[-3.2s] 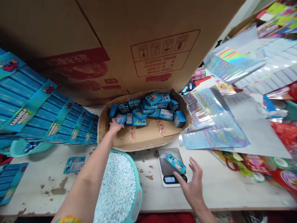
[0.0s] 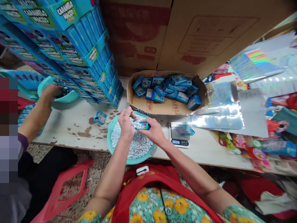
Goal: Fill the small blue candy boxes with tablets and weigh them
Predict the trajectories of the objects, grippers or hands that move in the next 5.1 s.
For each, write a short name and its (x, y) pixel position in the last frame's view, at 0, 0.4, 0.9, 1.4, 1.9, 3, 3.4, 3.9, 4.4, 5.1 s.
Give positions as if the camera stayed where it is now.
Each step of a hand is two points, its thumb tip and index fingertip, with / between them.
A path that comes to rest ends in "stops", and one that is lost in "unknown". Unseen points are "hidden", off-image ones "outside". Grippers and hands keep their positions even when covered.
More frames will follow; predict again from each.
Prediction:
small blue candy box: (143, 126) (145, 126) (143, 126) (158, 127) (148, 127) (142, 127) (140, 125) (143, 126) (201, 144) (187, 128)
left hand: (131, 106)/(132, 112) (137, 107)/(138, 112) (135, 108)/(137, 111) (144, 122)/(141, 122) (127, 115)/(127, 119) (130, 108)/(132, 114) (130, 108)/(131, 113) (143, 108)/(141, 112) (138, 120)/(137, 121) (141, 121)/(138, 122)
right hand: (139, 130)/(140, 123) (142, 128)/(143, 122) (142, 129)/(143, 121) (156, 130)/(159, 123) (145, 129)/(147, 123) (140, 129)/(140, 123) (139, 128)/(140, 122) (142, 128)/(144, 120) (206, 145)/(210, 140) (188, 127)/(192, 126)

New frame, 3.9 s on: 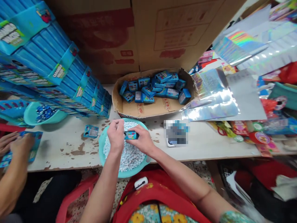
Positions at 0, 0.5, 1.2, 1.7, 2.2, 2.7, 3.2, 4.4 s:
small blue candy box: (131, 135) (195, 142) (179, 127) (138, 130) (141, 130) (175, 125) stops
small blue candy box: hidden hidden hidden hidden hidden hidden (152, 91) (180, 165)
left hand: (121, 120)/(121, 124) (125, 129)/(124, 131) (127, 131)/(126, 131) (117, 125)/(122, 124) (128, 127)/(128, 124) (143, 97)/(138, 94) (152, 99)/(148, 85) (130, 130)/(128, 131)
right hand: (126, 140)/(126, 131) (197, 145)/(201, 138) (178, 126)/(182, 124) (130, 136)/(131, 128) (134, 133)/(137, 126) (179, 124)/(181, 121) (188, 124)/(189, 118) (194, 157)/(173, 153)

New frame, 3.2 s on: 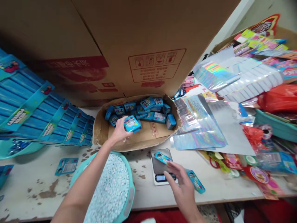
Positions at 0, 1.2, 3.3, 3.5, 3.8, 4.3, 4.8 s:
small blue candy box: (132, 124) outside (98, 213) (99, 218) (81, 216) (74, 219) (83, 200)
left hand: (132, 133)/(128, 117) (107, 169)/(106, 169) unknown
right hand: (165, 172)/(168, 162) outside/(152, 211) outside/(98, 198) outside/(97, 206) outside/(80, 217) outside/(71, 212) (75, 214)/(79, 197)

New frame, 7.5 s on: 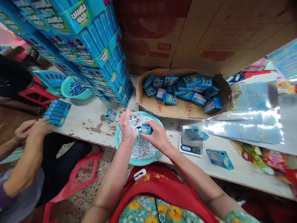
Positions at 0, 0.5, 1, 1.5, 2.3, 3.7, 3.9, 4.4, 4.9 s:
small blue candy box: (145, 129) (144, 126) (144, 126) (152, 132) (221, 175) (201, 135) (201, 135) (206, 137) (206, 136)
left hand: (130, 110)/(131, 116) (132, 108)/(133, 113) (138, 106)/(137, 112) (138, 118)/(136, 123) (202, 130)/(197, 131) (133, 127)/(130, 133) (174, 132)/(168, 131) (196, 130)/(191, 132) (207, 132)/(210, 134)
right hand: (141, 132)/(142, 125) (141, 129)/(142, 122) (142, 128)/(142, 121) (152, 138)/(155, 128) (224, 179)/(227, 173) (241, 164)/(244, 163) (243, 166)/(245, 164) (214, 148)/(224, 142) (205, 138)/(208, 133)

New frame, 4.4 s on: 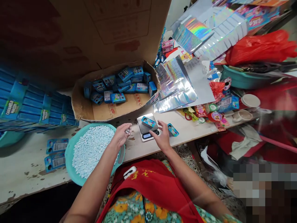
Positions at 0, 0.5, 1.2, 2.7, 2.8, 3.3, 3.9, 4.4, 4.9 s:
small blue candy box: (172, 130) (172, 130) (168, 131) (172, 131) (171, 131) (167, 128) (150, 124) stops
small blue candy box: (149, 123) (150, 122) (151, 121) (151, 121) (148, 122) (22, 166) (40, 171) stops
left hand: (132, 124)/(132, 126) (145, 120)/(147, 120) (132, 122)/(131, 120) (144, 120)/(148, 119) (145, 123)/(147, 124) (30, 168)/(29, 175) (48, 173)/(41, 179) (105, 141)/(103, 138) (80, 143)/(83, 144)
right hand: (152, 131)/(158, 122) (148, 124)/(149, 119) (164, 131)/(169, 122) (170, 132)/(175, 128) (170, 132)/(176, 128) (160, 131)/(167, 127) (147, 129)/(154, 120) (162, 132)/(164, 128) (151, 130)/(157, 121)

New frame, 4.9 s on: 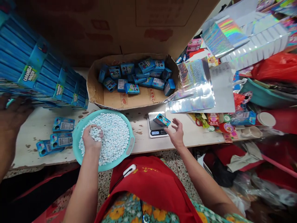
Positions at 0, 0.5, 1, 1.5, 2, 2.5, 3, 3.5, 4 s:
small blue candy box: (162, 121) (114, 130) (103, 132) (111, 132) (154, 120) (159, 120) stops
small blue candy box: (132, 89) (132, 89) (132, 89) (132, 89) (132, 89) (132, 89) (135, 87) (161, 114) (188, 129)
left hand: (93, 125)/(96, 127) (73, 121)/(78, 129) (61, 121)/(74, 129) (76, 116)/(87, 125) (105, 124)/(104, 125) (128, 96)/(127, 88) (134, 91)/(133, 86) (157, 116)/(155, 109) (120, 119)/(119, 118)
right hand: (166, 127)/(173, 119) (112, 135)/(114, 127) (100, 141)/(99, 132) (106, 138)/(107, 129) (153, 123)/(156, 117) (175, 123)/(179, 117) (189, 139)/(190, 137) (178, 130)/(181, 119) (186, 130)/(192, 129)

